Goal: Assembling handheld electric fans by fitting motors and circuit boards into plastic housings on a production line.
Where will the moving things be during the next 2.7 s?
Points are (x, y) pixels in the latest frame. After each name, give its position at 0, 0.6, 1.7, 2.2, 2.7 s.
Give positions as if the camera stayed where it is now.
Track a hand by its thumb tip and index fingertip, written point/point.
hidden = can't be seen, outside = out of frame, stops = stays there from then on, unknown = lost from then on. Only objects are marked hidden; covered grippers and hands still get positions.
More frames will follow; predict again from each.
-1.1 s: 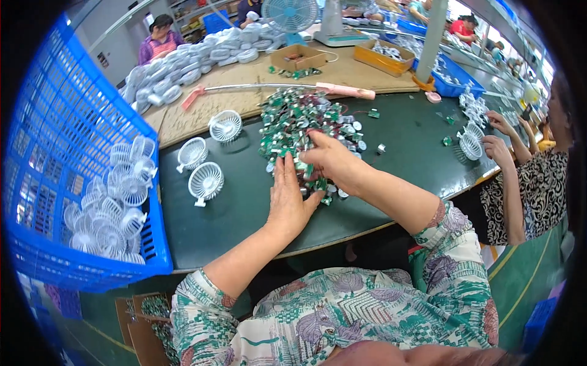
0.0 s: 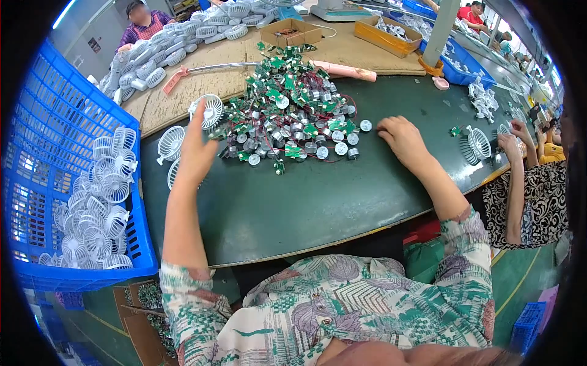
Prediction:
white round fan grille housing: (176, 174) (215, 197) (330, 224) (330, 224) (337, 225)
small silver motor wired to a green circuit board: (366, 125) (378, 172) (364, 208) (335, 224) (335, 225)
left hand: (211, 143)/(202, 100) (223, 221)/(219, 217) (307, 238)/(309, 229) (308, 239)/(310, 230) (287, 229)/(284, 219)
right hand: (379, 135)/(379, 127) (379, 161)/(378, 155) (362, 219)/(367, 202) (341, 236)/(338, 222) (347, 253)/(332, 231)

